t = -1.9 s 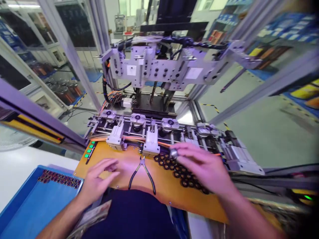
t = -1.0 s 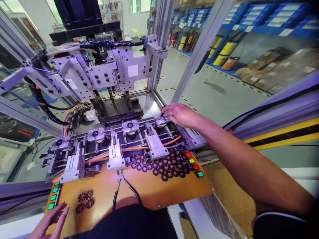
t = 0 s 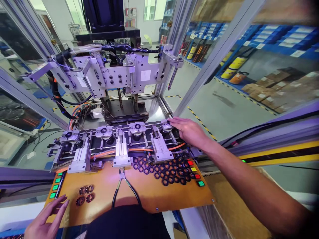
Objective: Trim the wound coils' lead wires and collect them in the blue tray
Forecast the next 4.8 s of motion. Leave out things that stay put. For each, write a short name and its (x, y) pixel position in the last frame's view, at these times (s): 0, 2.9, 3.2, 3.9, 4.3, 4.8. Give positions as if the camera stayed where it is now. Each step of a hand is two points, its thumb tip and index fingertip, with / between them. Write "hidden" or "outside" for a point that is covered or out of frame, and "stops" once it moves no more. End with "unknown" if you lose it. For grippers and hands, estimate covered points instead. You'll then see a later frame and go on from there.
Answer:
red wire-wound stator coil: (81, 200) outside outside hidden outside outside
left hand: (66, 208)/(65, 200) outside outside outside outside outside

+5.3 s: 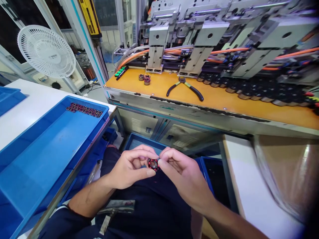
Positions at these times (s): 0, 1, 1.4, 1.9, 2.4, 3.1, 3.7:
red wire-wound stator coil: (154, 165) (154, 177) (154, 175) (155, 180) (154, 182) (154, 182) (159, 174)
left hand: (155, 176)/(159, 160) (154, 190)/(159, 169) (153, 190)/(157, 169) (156, 199)/(161, 172) (155, 211)/(160, 176) (153, 197)/(161, 175) (160, 191)/(163, 167)
right hand: (158, 158)/(163, 166) (152, 160)/(160, 170) (159, 172)/(161, 180) (161, 176)/(166, 190) (165, 194)/(169, 202) (166, 186)/(164, 187) (170, 175)/(166, 179)

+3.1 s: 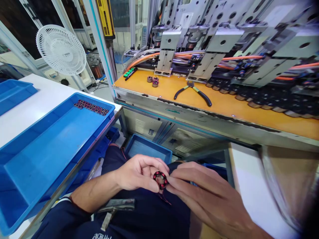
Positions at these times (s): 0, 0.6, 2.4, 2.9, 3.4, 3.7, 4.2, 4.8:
red wire-wound stator coil: (160, 180) (164, 174) hidden hidden (151, 173) (152, 163) (154, 159) (156, 159)
left hand: (158, 195)/(167, 175) (165, 190)/(168, 168) unknown
right hand: (172, 185)/(170, 186) (176, 176)/(172, 178) unknown

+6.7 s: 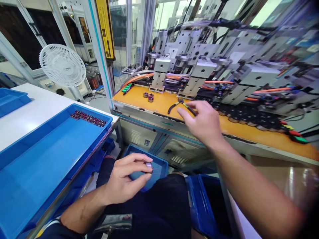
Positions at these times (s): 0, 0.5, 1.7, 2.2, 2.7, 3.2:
red wire-wound stator coil: (148, 166) (137, 159) (146, 163) (147, 163) (146, 164) (145, 169)
black and green cutting pliers: (181, 106) hidden (162, 192) (161, 190) (168, 191) (170, 199)
left hand: (149, 176)/(154, 173) (138, 166)/(142, 162) (147, 170)/(151, 166) (149, 170)/(152, 166) (148, 174)/(150, 169) (145, 175)/(149, 165)

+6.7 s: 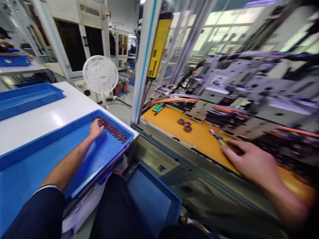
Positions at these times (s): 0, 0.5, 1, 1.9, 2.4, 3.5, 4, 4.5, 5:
red wire-wound stator coil: (187, 128) (187, 126) (173, 133) outside outside outside outside outside outside
black and green cutting pliers: (223, 141) (224, 143) (224, 143) (227, 148) stops
left hand: (108, 122)/(106, 118) (192, 133)/(185, 116) (180, 136)/(171, 121) outside/(211, 228) outside outside outside outside outside
right hand: (224, 143)/(226, 143) (222, 146)/(225, 141) (223, 144)/(224, 140) outside outside outside outside outside outside

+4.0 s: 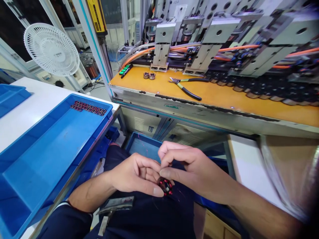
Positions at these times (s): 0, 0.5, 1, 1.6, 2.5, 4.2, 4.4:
red wire-wound stator coil: (165, 185) (160, 172) (159, 176) (156, 175) (162, 172) (168, 177) (170, 171)
left hand: (162, 198)/(168, 177) (160, 186)/(164, 165) (157, 191)/(159, 168) (152, 191)/(159, 169) (161, 191)/(164, 158) (151, 167)/(164, 169) (155, 175)/(165, 169)
right hand: (157, 169)/(165, 176) (162, 169)/(166, 177) (166, 172)/(171, 185) (175, 175)/(170, 169) (173, 172)/(168, 174) unknown

